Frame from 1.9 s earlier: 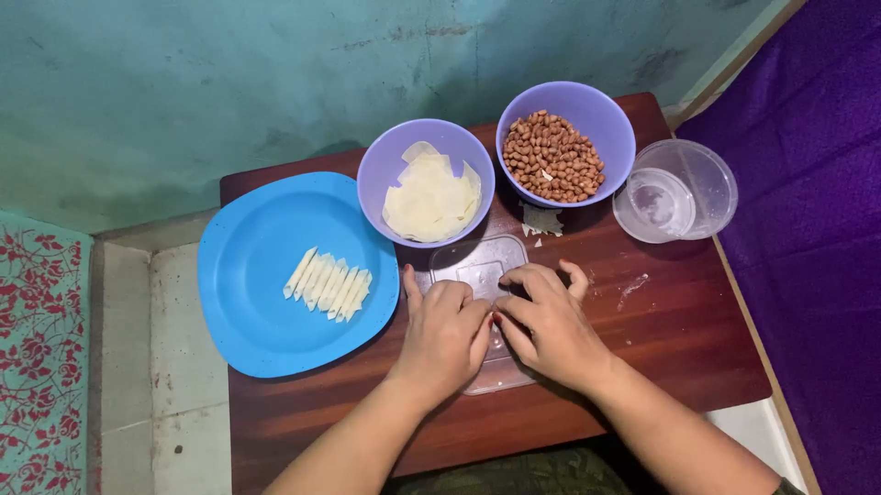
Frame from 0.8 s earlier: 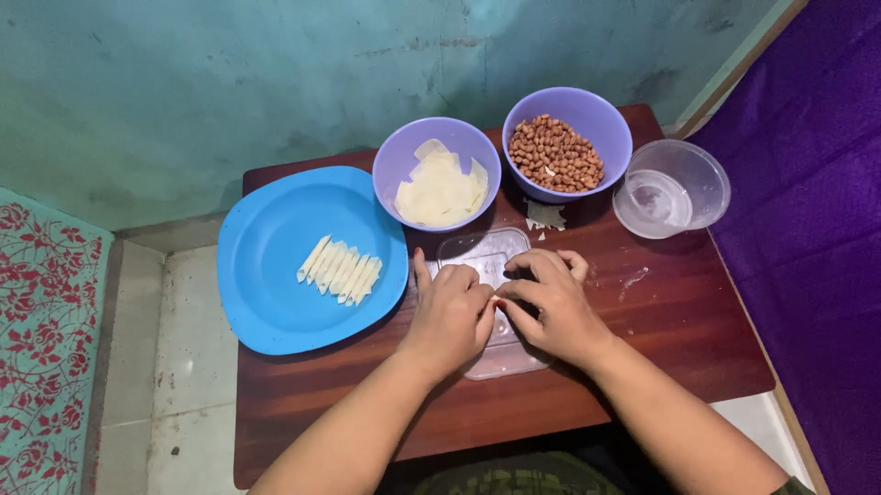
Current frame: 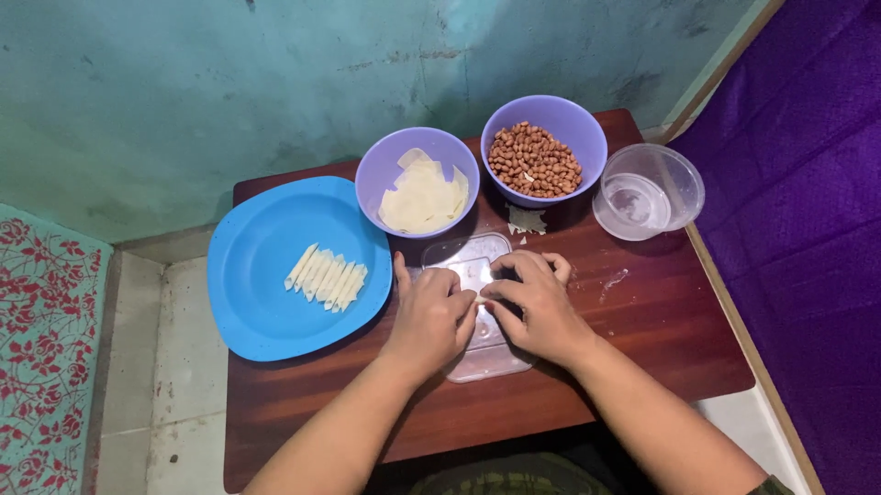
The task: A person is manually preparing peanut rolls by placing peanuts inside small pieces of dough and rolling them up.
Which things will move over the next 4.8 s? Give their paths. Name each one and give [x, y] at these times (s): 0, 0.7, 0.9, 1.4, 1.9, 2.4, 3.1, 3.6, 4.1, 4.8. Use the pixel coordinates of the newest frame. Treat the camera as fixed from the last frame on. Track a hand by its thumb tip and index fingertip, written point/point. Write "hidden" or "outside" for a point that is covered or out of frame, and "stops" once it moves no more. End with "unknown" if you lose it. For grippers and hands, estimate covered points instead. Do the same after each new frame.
right hand: [488, 302]/[487, 295] [489, 295]/[486, 288] [492, 300]/[485, 293] [509, 280]/[509, 276] [487, 304]/[485, 284] [484, 295]/[486, 291] [486, 299]/[485, 284] [486, 298]/[487, 292] [492, 314]/[479, 285] [497, 314]/[485, 289]

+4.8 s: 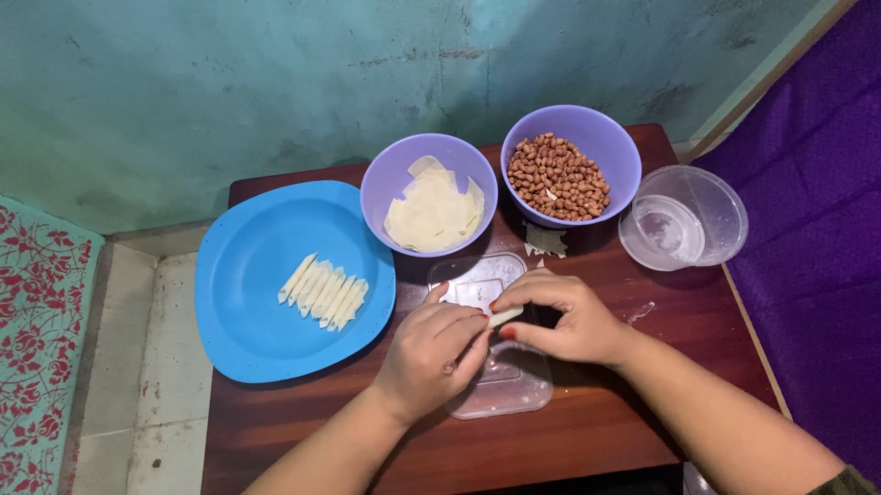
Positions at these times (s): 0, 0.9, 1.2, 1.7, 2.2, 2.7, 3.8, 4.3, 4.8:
small rolled dough stick: [502, 318] [492, 329] [498, 325] [500, 328] [371, 284] [287, 261] [297, 262] [298, 262] [288, 282]
left hand: [484, 334]/[486, 326] [489, 340]/[485, 319] [486, 338]/[480, 313] [487, 344]/[486, 313] [353, 302]/[365, 282] [269, 277]/[279, 267] [273, 276]/[284, 270] [272, 274]/[280, 269] [386, 235]/[401, 230]
right hand: [508, 339]/[497, 311] [503, 335]/[496, 329] [502, 341]/[492, 323] [497, 345]/[488, 327] [505, 339]/[496, 311] [501, 343]/[495, 326] [499, 346]/[493, 333] [500, 334]/[495, 329] [501, 330]/[516, 336]

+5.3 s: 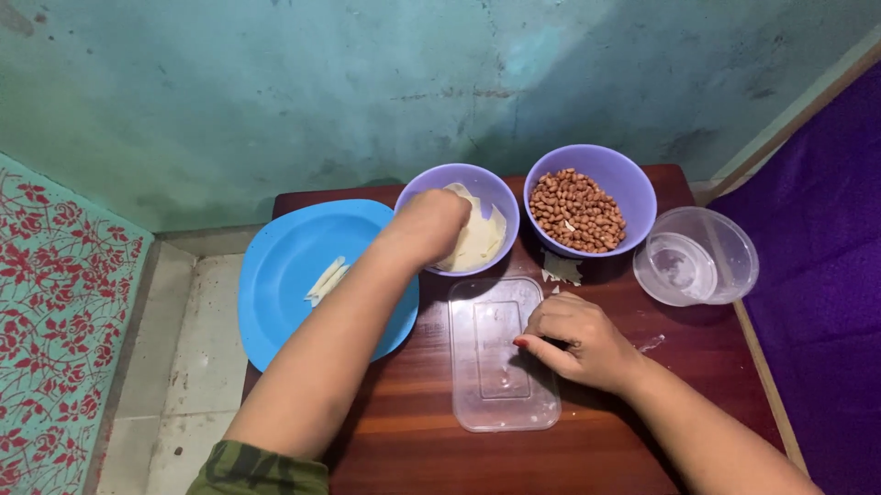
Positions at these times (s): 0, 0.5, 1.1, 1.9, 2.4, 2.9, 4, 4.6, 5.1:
thin square dough wrapper: hidden hidden [469, 228] [481, 238] [477, 246] [474, 255] [478, 248] [468, 252] [468, 257]
left hand: [453, 225]/[456, 228] [446, 226]/[449, 228] [431, 223]/[446, 216] [471, 242]/[471, 203] [460, 248]/[463, 178] [459, 234]/[451, 160] [467, 253]/[464, 167] [479, 253]/[466, 174] [466, 251]/[465, 168]
right hand: [519, 338]/[530, 345] [522, 327]/[530, 335] [530, 296]/[517, 245] [487, 222]/[491, 225] [488, 235]/[489, 242] [492, 240]/[494, 238] [491, 247]/[495, 248] [487, 237]/[484, 236] [533, 223]/[535, 242]

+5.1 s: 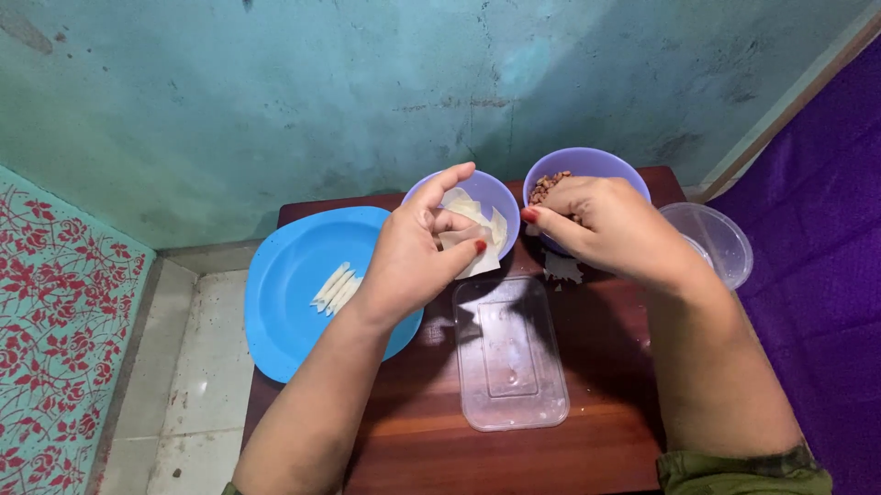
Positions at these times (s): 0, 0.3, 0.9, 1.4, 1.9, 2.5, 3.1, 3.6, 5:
thin square dough wrapper: [474, 250] [479, 250] [493, 258] [485, 242] [492, 233] [495, 230] [503, 300] [514, 373] [505, 373]
left hand: [472, 244]/[469, 167] [476, 250]/[468, 172] [479, 250]/[477, 172] [469, 226]/[465, 160] [484, 260]/[471, 168] [474, 260]/[476, 171] [488, 306]/[502, 296] [489, 384]/[499, 369] [488, 378]/[487, 364]
right hand: [534, 216]/[537, 234] [555, 233]/[537, 226] [504, 225]/[508, 246] [493, 251]/[488, 212] [518, 223]/[493, 190] [507, 262]/[488, 200] [521, 314]/[515, 308] [561, 335]/[531, 342] [540, 348]/[521, 339]

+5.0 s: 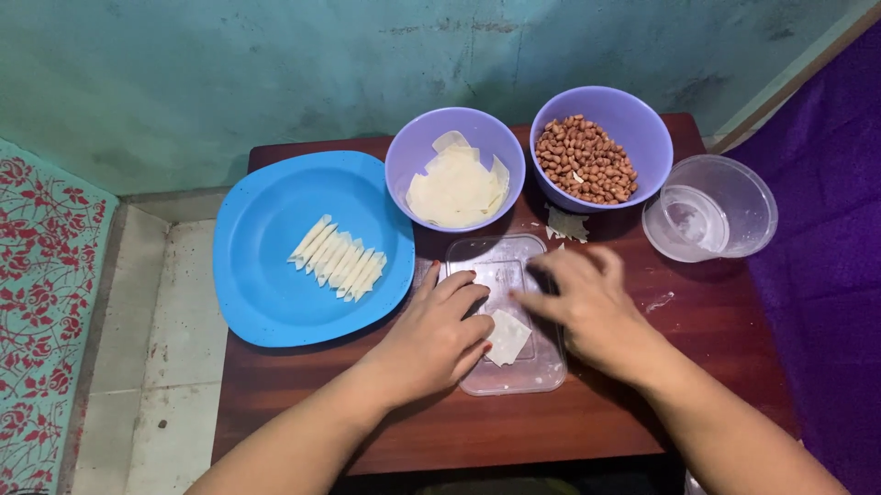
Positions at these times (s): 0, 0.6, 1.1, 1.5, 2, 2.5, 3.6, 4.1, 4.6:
thin square dough wrapper: [505, 337] [506, 325] [507, 324] [509, 320] [512, 333] [521, 313] stops
left hand: [487, 342]/[486, 327] [492, 336]/[495, 316] [479, 330]/[491, 315] [485, 333]/[490, 317] [489, 340]/[497, 328] [489, 340]/[496, 326] [494, 347]/[501, 331] [496, 344]/[497, 323] [495, 339]/[501, 315]
right hand: [542, 309]/[522, 299] [576, 287]/[536, 279] [550, 306]/[514, 305] [541, 322]/[526, 311] [531, 343]/[517, 333] [626, 253]/[590, 225] [572, 158]/[569, 154] [612, 264]/[591, 253] [688, 384]/[675, 371]

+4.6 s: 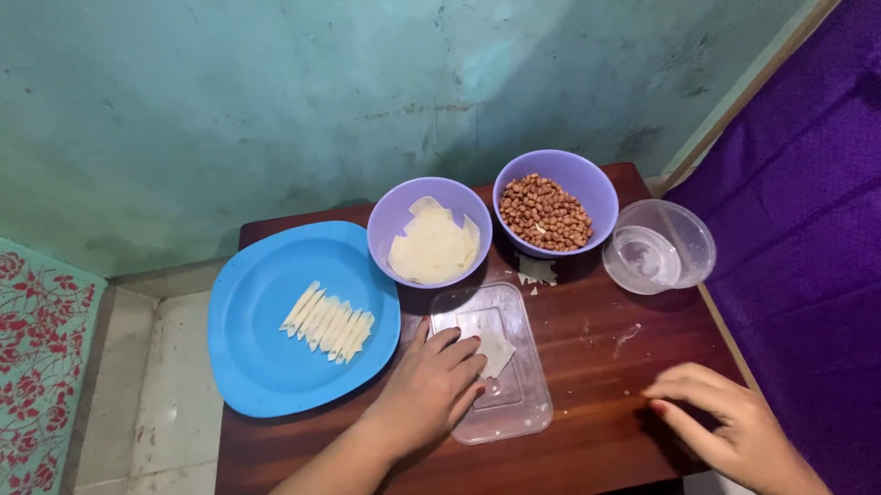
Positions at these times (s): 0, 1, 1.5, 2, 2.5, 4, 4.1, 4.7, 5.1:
thin square dough wrapper: [493, 353] [493, 353] [493, 353] [493, 353] [493, 353] [493, 353] [493, 353] [475, 356] [480, 353]
left hand: [479, 387]/[482, 363] [483, 390]/[484, 364] [485, 388]/[482, 366] [485, 388]/[487, 362] [487, 392]/[488, 370] [487, 388]/[478, 335] [485, 384]/[477, 347] [485, 373]/[478, 362] [488, 369]/[479, 360]
right hand: [663, 412]/[649, 401] [601, 234]/[594, 218] [541, 225]/[543, 215] [543, 223]/[540, 212] [534, 228]/[516, 211] [499, 360]/[495, 363] [496, 362]/[497, 368] [499, 360]/[493, 359] [496, 361]/[493, 358]

